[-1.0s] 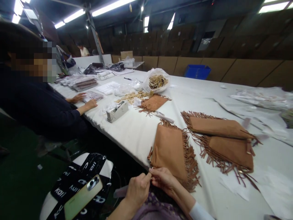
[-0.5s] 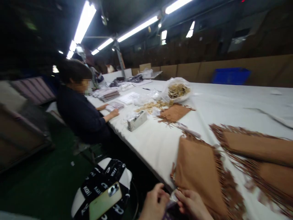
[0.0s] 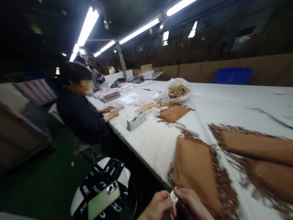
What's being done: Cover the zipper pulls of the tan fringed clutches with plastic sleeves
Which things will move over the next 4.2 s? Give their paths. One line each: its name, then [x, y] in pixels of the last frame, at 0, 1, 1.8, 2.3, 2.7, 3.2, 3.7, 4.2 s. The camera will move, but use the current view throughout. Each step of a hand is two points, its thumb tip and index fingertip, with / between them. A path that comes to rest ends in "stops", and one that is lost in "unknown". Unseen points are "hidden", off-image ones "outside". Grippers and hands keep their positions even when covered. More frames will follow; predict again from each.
long clear plastic sleeve: [174, 197] hidden hidden [176, 210] [174, 207] [174, 209] [176, 205] [171, 208]

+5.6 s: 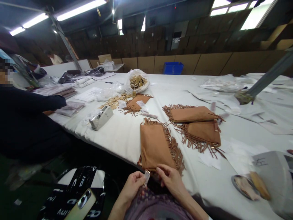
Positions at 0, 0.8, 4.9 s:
tan fringed clutch: [157, 146] [159, 148] [162, 152]
left hand: [147, 174]/[145, 181] [142, 162]/[139, 158] [163, 165]/[164, 168]
right hand: [157, 167]/[155, 167] [160, 172]/[155, 164] unknown

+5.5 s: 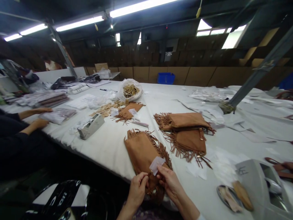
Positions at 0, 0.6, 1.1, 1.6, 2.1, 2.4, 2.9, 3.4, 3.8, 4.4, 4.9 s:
small clear plastic sleeve: [157, 165] [153, 169] [151, 178] [141, 182] [132, 209] [133, 206] [133, 198] [131, 204] [129, 205] [131, 201] [129, 198]
right hand: [156, 165]/[155, 169] [151, 173]/[150, 177] [148, 184]/[148, 186] [143, 188]/[141, 189] [146, 195]/[137, 181] [145, 193]/[137, 184] [142, 197]/[138, 184] [138, 193]/[136, 187] [139, 197]/[134, 183] [133, 188]/[133, 186] [134, 189]/[132, 190]

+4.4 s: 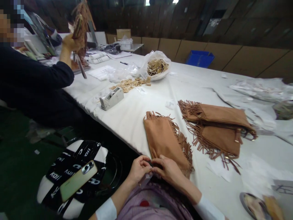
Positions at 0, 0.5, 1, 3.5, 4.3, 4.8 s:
small clear plastic sleeve: [147, 177] [146, 174] [146, 170] hidden hidden [149, 178]
left hand: [153, 167]/[149, 159] [150, 166]/[145, 148] [151, 174]/[150, 174] unknown
right hand: [152, 168]/[151, 165] [152, 169]/[149, 168] [153, 168]/[152, 171] outside outside [192, 202]/[188, 205]

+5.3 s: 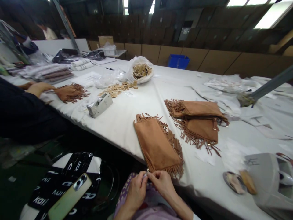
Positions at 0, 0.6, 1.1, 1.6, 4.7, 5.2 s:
tan fringed clutch: hidden hidden hidden [248, 114] [210, 108] [187, 111]
small clear plastic sleeve: [146, 176] [146, 177] [147, 175] [146, 174] [126, 109] [126, 109]
long clear plastic sleeve: hidden hidden hidden [259, 91] [210, 118] [189, 142]
right hand: [147, 171]/[151, 183] [148, 172]/[150, 183] [148, 170]/[150, 182] [149, 175]/[148, 182] [220, 101]/[218, 101] [205, 106]/[193, 108]

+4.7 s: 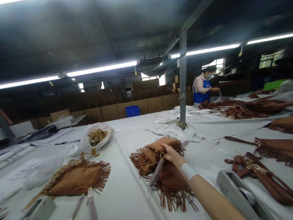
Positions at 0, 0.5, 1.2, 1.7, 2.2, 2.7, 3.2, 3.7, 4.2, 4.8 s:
tan fringed clutch: [160, 150] [140, 171] outside outside outside stops
long clear plastic sleeve: [155, 175] outside outside outside outside outside outside outside hidden outside
right hand: [160, 143]/[159, 144] [143, 169]/[137, 172] outside outside outside outside outside outside outside outside

